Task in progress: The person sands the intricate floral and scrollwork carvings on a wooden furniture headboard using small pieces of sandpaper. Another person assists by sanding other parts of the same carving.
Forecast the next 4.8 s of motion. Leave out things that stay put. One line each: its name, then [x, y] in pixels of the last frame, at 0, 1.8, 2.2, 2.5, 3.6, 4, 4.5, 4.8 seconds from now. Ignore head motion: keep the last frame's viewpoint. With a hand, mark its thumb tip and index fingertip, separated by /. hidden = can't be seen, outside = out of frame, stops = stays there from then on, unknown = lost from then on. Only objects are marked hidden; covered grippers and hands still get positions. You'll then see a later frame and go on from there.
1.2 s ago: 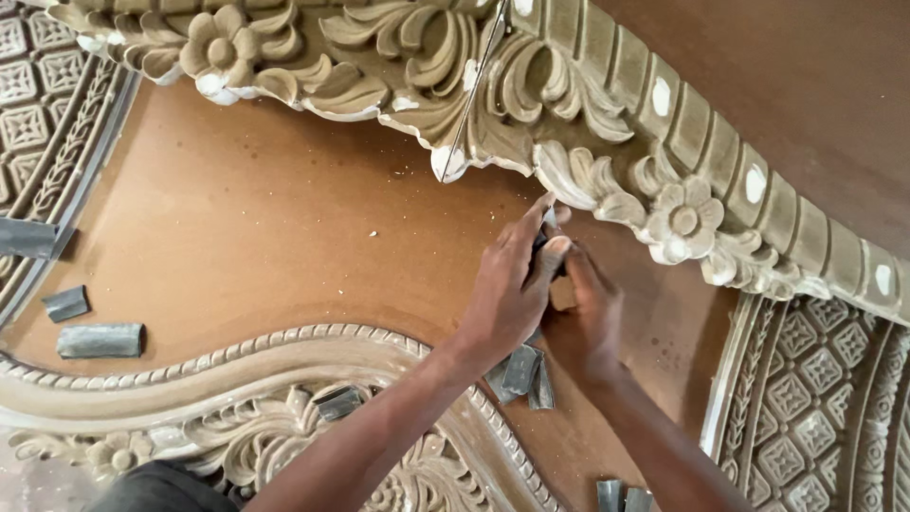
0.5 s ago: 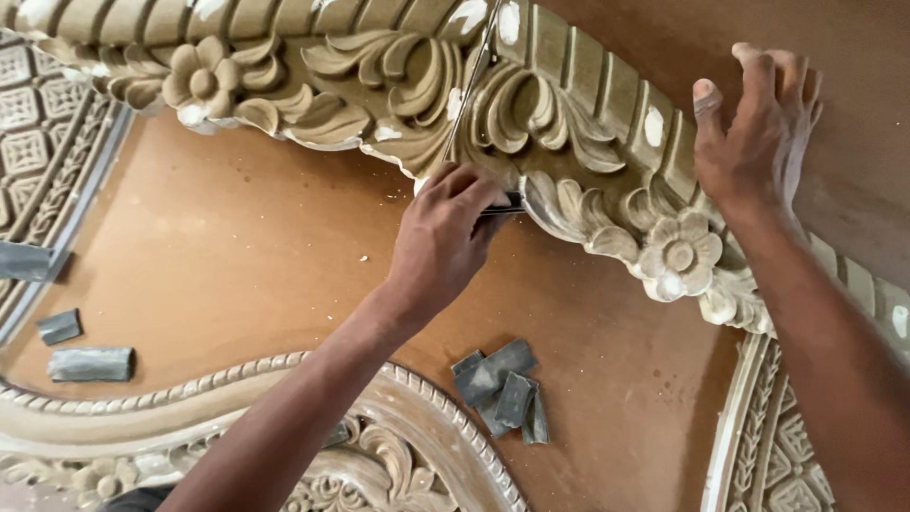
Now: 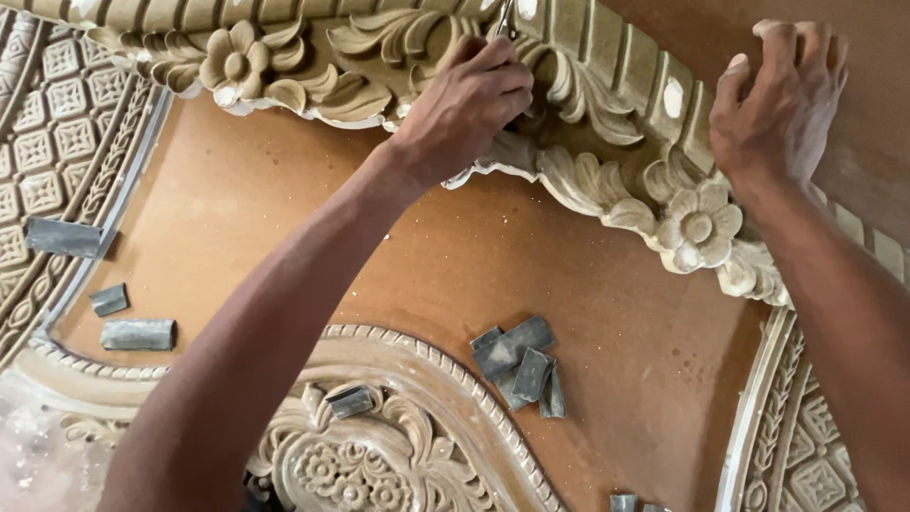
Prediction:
small folded dark gray sandpaper piece: [515, 121] hidden hidden hidden [516, 156] [513, 142] [533, 152] [496, 127]
left hand: [511, 108]/[521, 102] [501, 51]/[523, 65] [527, 88]/[530, 102] [553, 87]/[531, 97] [509, 136]/[516, 142] [521, 135]/[523, 138] [519, 143]/[544, 151] [523, 140]/[518, 140]
right hand: [752, 81]/[764, 51] [763, 80]/[776, 33] [770, 80]/[783, 29] [769, 86]/[779, 39] [767, 88]/[772, 52] [763, 80]/[784, 27] stops

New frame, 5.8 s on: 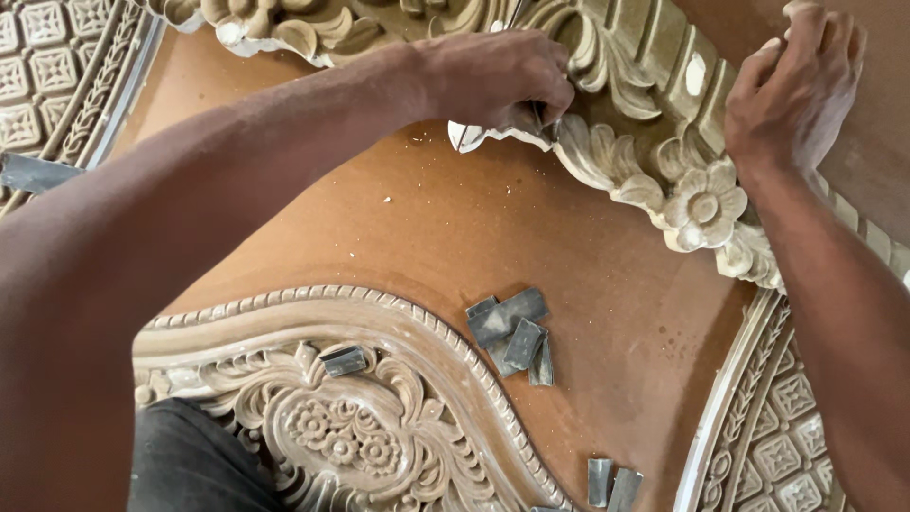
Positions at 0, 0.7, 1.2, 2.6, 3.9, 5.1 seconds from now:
left hand: [543, 124]/[544, 119] [525, 93]/[542, 105] [499, 36]/[513, 41] [535, 111]/[559, 97] [553, 55]/[562, 48] [525, 76]/[554, 97]

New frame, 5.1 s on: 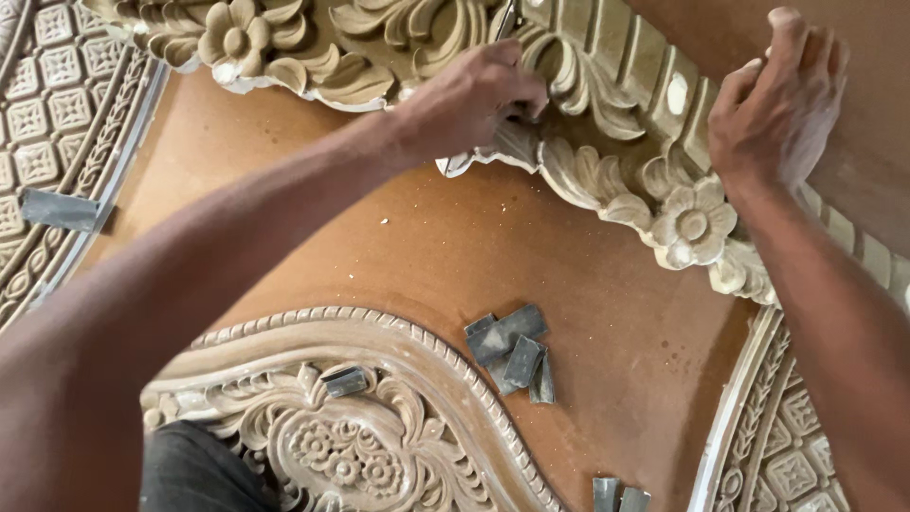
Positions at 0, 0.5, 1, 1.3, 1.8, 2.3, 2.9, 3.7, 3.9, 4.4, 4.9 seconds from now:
left hand: [505, 89]/[534, 108] [499, 91]/[519, 97] [517, 104]/[526, 84] [518, 112]/[531, 80] [509, 61]/[521, 18] [524, 88]/[532, 54] [484, 111]/[498, 101] [498, 74]/[505, 67] [505, 86]/[501, 90] [515, 62]/[513, 66] [505, 81]/[525, 97]

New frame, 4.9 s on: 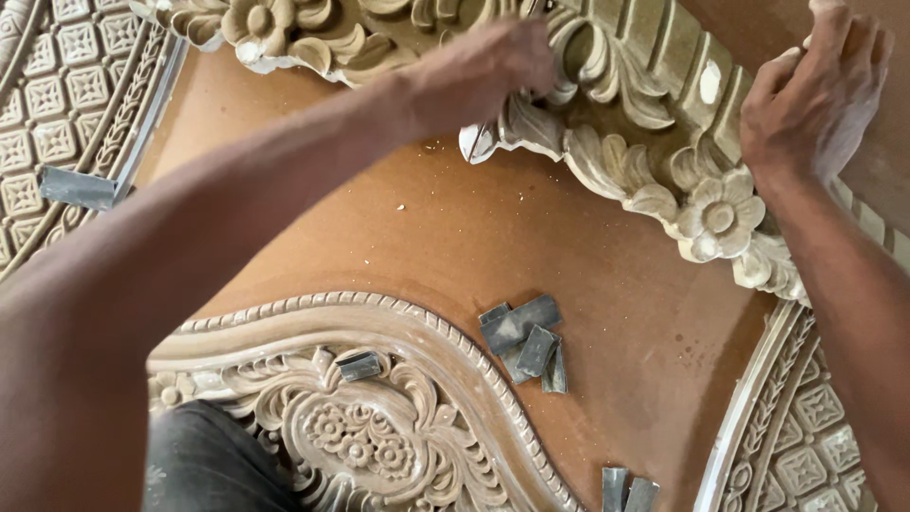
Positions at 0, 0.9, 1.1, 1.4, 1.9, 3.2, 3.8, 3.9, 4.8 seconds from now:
left hand: [530, 66]/[550, 83] [513, 13]/[523, 7] [512, 81]/[535, 63] [532, 53]/[551, 25] outside [571, 5]/[572, 7] outside/[558, 1] unknown

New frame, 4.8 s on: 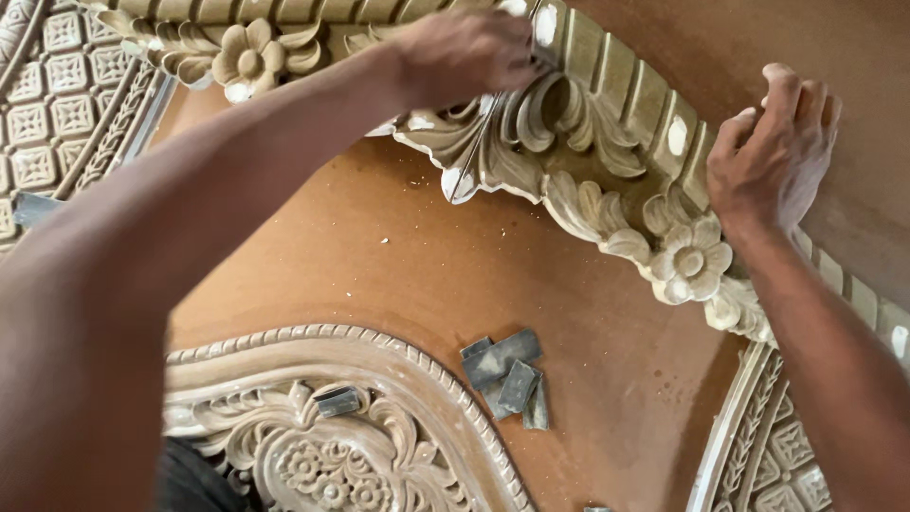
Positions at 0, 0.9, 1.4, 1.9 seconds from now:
small folded dark gray sandpaper piece: hidden hidden [540, 156] [561, 20]
left hand: [511, 67]/[520, 75] [497, 148]/[505, 139] [522, 159]/[515, 133] [460, 44]/[464, 8]
right hand: [758, 135]/[766, 96] [744, 136]/[749, 110] [553, 144]/[537, 141] [543, 41]/[541, 26]

